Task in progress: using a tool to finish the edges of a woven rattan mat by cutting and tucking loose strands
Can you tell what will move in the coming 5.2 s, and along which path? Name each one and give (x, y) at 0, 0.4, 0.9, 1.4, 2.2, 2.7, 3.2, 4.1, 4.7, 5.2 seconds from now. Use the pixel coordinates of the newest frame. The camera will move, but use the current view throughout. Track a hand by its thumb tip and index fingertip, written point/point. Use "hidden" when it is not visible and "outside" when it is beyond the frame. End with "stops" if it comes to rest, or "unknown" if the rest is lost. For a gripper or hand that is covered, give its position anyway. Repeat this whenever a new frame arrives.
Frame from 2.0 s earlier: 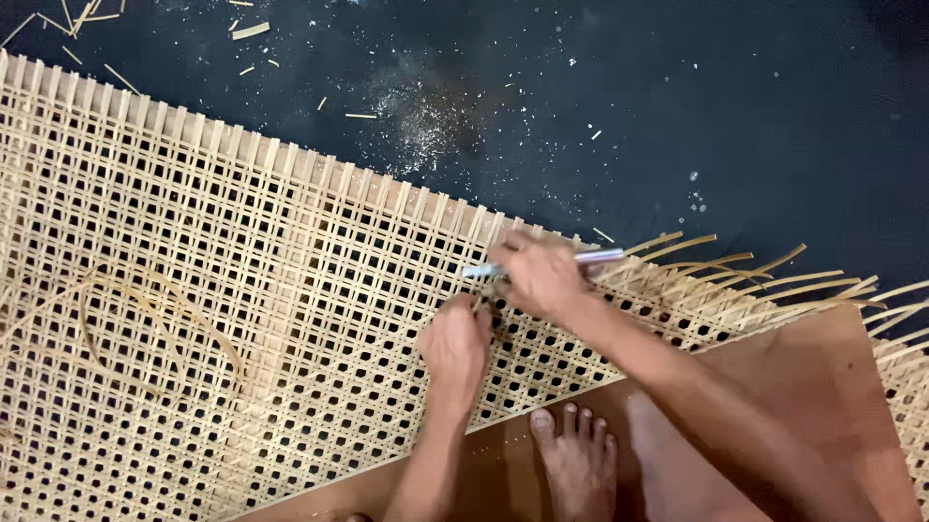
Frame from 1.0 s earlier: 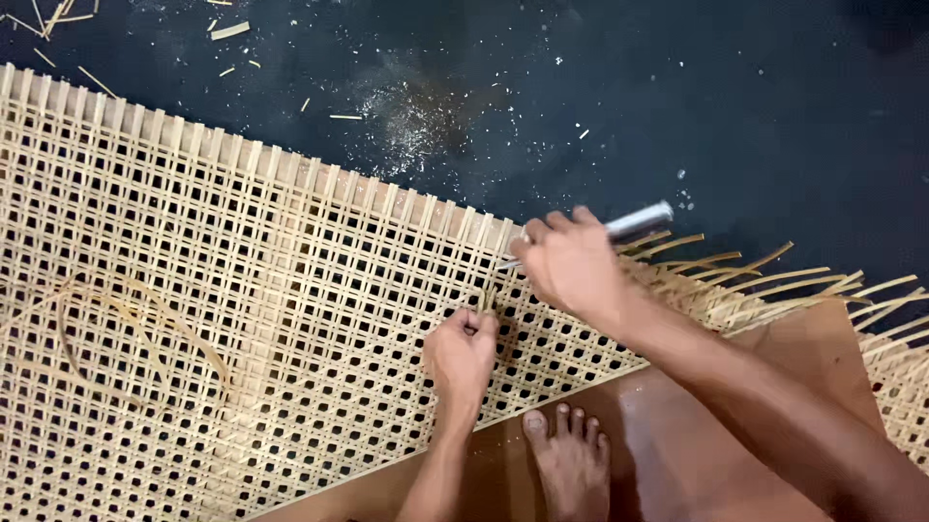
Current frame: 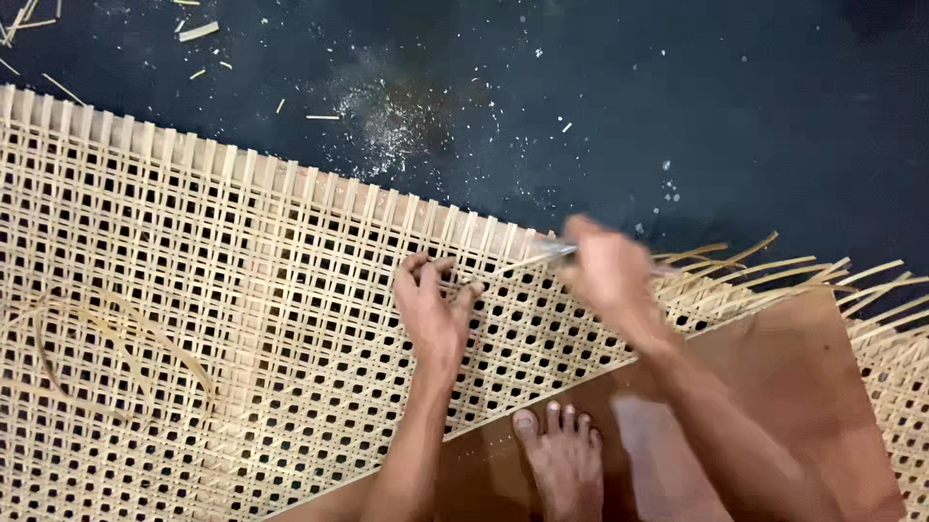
silver metal weaving tool: (604, 260) (606, 238) (566, 194) (576, 193) (571, 204) (558, 249) (628, 229) (305, 361) (308, 361) (359, 345)
thin rattan strand: (515, 264) (518, 270) (496, 284) (500, 277) (503, 274) (508, 267) (545, 257) hidden hidden hidden
thin rattan strand: hidden hidden hidden hidden hidden hidden hidden (220, 357) (264, 401) (268, 435)
left hand: (473, 286)/(454, 269) (508, 297)/(515, 309) (504, 313)/(512, 335) (502, 309)/(509, 319) (501, 299)/(510, 314) (507, 287)/(506, 284) (473, 293)/(470, 281) (223, 402)/(218, 379) (233, 417)/(239, 408) (174, 516)/outside
right hand: (568, 277)/(567, 266) (536, 255)/(555, 230) (530, 236)/(541, 241) (541, 242)/(548, 232) (531, 244)/(540, 244) (506, 260)/(520, 257) (610, 238)/(612, 226) (278, 395)/(246, 391) (273, 401)/(304, 391) (327, 374)/(340, 357)

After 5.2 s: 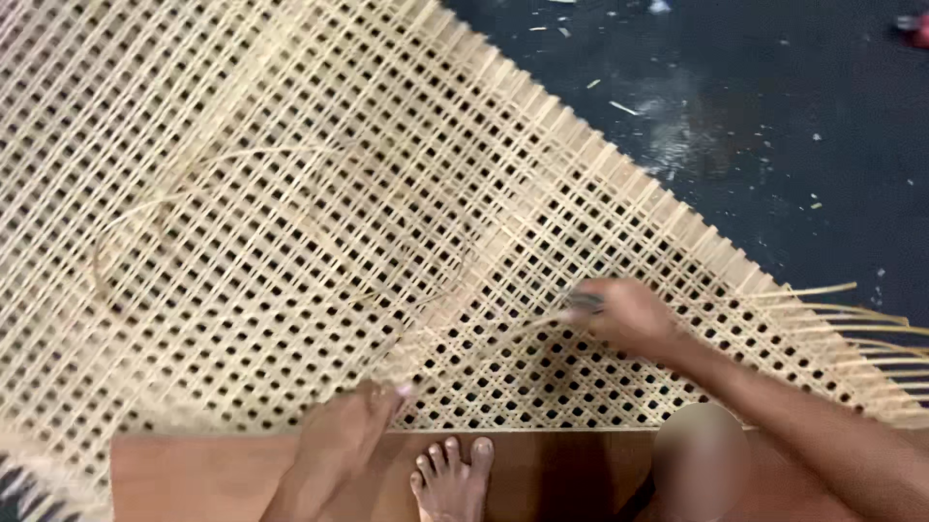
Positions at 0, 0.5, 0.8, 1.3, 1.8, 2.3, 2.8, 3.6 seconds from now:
silver metal weaving tool: (601, 304) (480, 337) (511, 289) (494, 283) (507, 282) (491, 306) (526, 284) (520, 273)
thin rattan strand: (486, 347) (327, 410) (340, 356) (349, 352) (373, 325) (428, 321) (407, 320) (402, 320)
left hand: (395, 380)/(386, 403) (423, 355)/(435, 363) (396, 356)/(403, 375) (398, 355)/(402, 365) (412, 332)/(412, 340) (443, 352)/(453, 330) (433, 350)/(430, 357) (429, 346)/(429, 355)
right hand: (561, 317)/(565, 308) (454, 343)/(454, 347) (468, 302)/(466, 295) (457, 302)/(463, 310) (465, 307)/(469, 292) (475, 334)/(477, 335) (482, 307)/(476, 297) (466, 296)/(474, 299)

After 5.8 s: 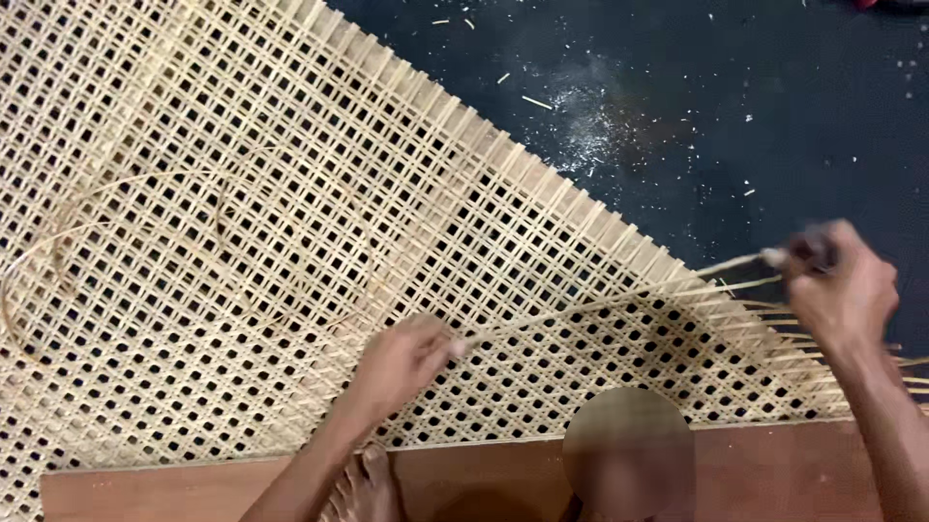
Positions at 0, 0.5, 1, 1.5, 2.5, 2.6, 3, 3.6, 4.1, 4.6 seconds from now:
silver metal weaving tool: (819, 255) (442, 327) (430, 303) (442, 303) (462, 275) (483, 281) (465, 310) (511, 311) (480, 286) (506, 291)
thin rattan strand: (602, 303) (343, 392) (334, 351) (348, 326) (351, 323) (355, 320) (360, 337) (453, 322) (394, 328) (401, 323)
left hand: (453, 343)/(449, 349) (391, 373)/(402, 383) (365, 369)/(367, 385) (387, 344)/(380, 342) (398, 345)/(397, 340) (405, 335)/(398, 331) (380, 368)/(367, 356) (445, 333)/(448, 328) (413, 348)/(402, 348) (440, 333)/(420, 320)
right hand: (768, 251)/(792, 247) (425, 331)/(426, 321) (405, 316)/(409, 324) (408, 323)/(407, 306) (429, 307)/(434, 308) (439, 304)/(443, 302) (445, 306)/(438, 308) (489, 322)/(495, 321) (463, 305)/(463, 311) (445, 309)/(462, 293)

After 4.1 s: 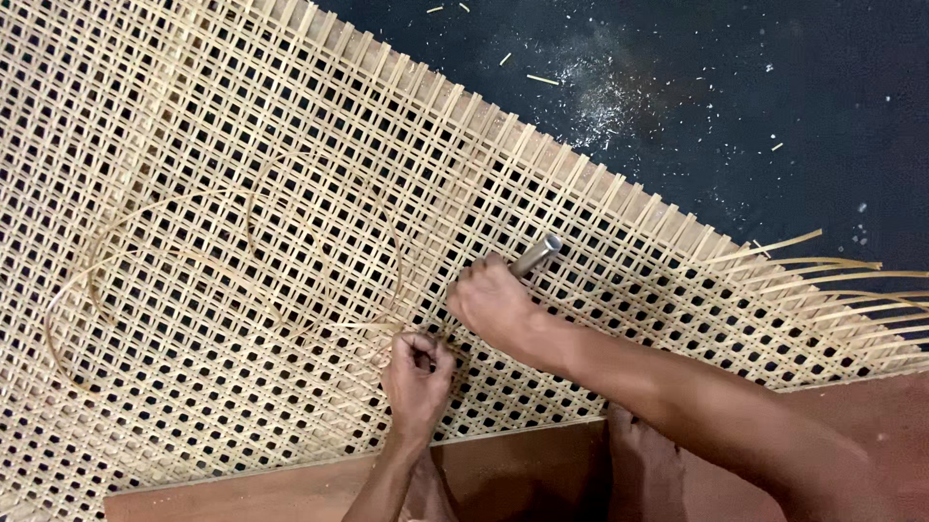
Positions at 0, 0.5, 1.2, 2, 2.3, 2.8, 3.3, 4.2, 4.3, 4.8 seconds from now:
silver metal weaving tool: (504, 280) (530, 282) (573, 274) (848, 267) (873, 275) (562, 324) (559, 278) (570, 301) (576, 304) (584, 298)
thin rattan strand: (421, 329) (428, 323) (466, 323) (572, 294) (648, 274) (494, 343) (468, 326) (456, 346) (496, 349) (524, 325)
left hand: (442, 347)/(431, 349) (468, 330)/(446, 319) (410, 375)/(404, 370) (400, 338)/(400, 329) (511, 323)/(522, 299) (494, 353)/(490, 356) (478, 352)/(481, 371) (493, 372)/(473, 362) (468, 389)/(486, 364) (510, 338)/(505, 338)
right hand: (488, 300)/(489, 306) (471, 306)/(485, 288) (532, 284)/(531, 288) (751, 262)/(758, 264) (823, 248)/(803, 244) (547, 328)/(524, 332) (514, 294)/(516, 299) (546, 310)/(533, 315) (546, 317)/(537, 312) (542, 309)/(539, 314)

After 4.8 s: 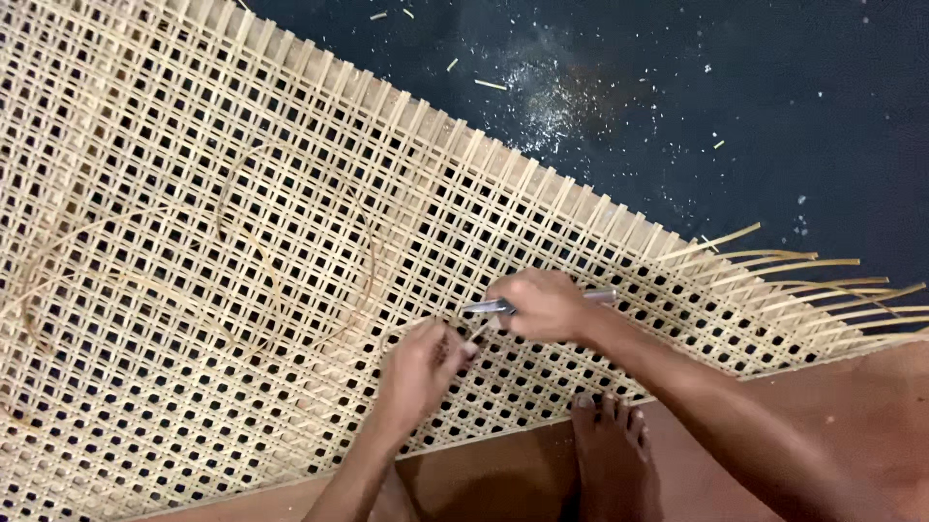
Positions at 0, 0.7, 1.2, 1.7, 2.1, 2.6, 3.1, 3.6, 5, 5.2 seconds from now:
silver metal weaving tool: (539, 302) (521, 260) (549, 269) (529, 287) (528, 292) (573, 298) (818, 269) (551, 307) (581, 310) (597, 275)
thin rattan strand: (480, 332) (455, 316) (458, 310) (461, 304) (438, 349) (461, 315) (627, 266) (499, 324) (486, 326) (484, 322)
left hand: (466, 346)/(463, 346) (467, 338)/(466, 336) (466, 331)/(459, 323) (464, 315)/(453, 299) (404, 426)/(399, 403) (438, 326)/(437, 318) (535, 311)/(534, 282) (503, 349)/(504, 361) (485, 358)/(492, 367) (482, 357)/(488, 364)
right hand: (498, 315)/(496, 320) (490, 295)/(495, 298) (503, 290)/(501, 292) (491, 301)/(488, 282) (508, 282)/(493, 273) (551, 286)/(536, 293) (781, 241)/(753, 231) (527, 313)/(505, 299) (503, 294)/(535, 286) (540, 276)/(539, 287)

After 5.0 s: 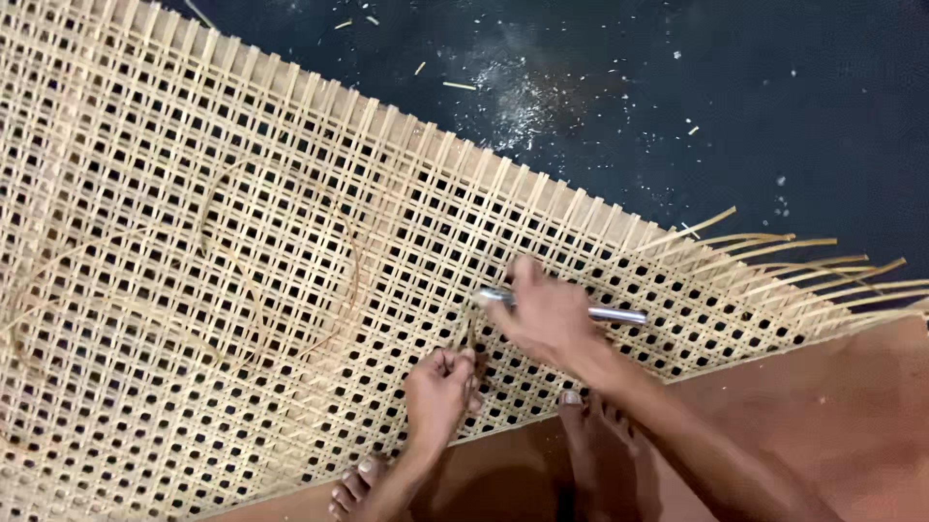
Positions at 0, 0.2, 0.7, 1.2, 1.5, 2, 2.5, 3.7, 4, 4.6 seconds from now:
silver metal weaving tool: (562, 306) (574, 270) (537, 245) (560, 295) (596, 275) (560, 231) (556, 264) (578, 279) (571, 278) (787, 281)
thin rattan strand: (469, 328) (466, 324) (471, 316) (485, 306) (501, 299) (494, 291) (493, 286) (467, 314) (491, 291) (617, 269)
left hand: (470, 360)/(476, 368) (466, 358)/(472, 366) (466, 337)/(474, 354) (496, 334)/(477, 312) (493, 324)/(496, 315) (501, 314)/(487, 301) (511, 303)/(489, 291) (456, 359)/(446, 336) (475, 310)/(468, 271) (505, 311)/(507, 283)
right hand: (483, 295)/(515, 285) (517, 274)/(517, 286) (494, 279)/(501, 279) (517, 307)/(512, 309) (536, 281)/(544, 279) (519, 266)/(526, 278) (520, 271)/(520, 268) (552, 271)/(549, 268) (540, 281)/(538, 282) (738, 259)/(731, 258)

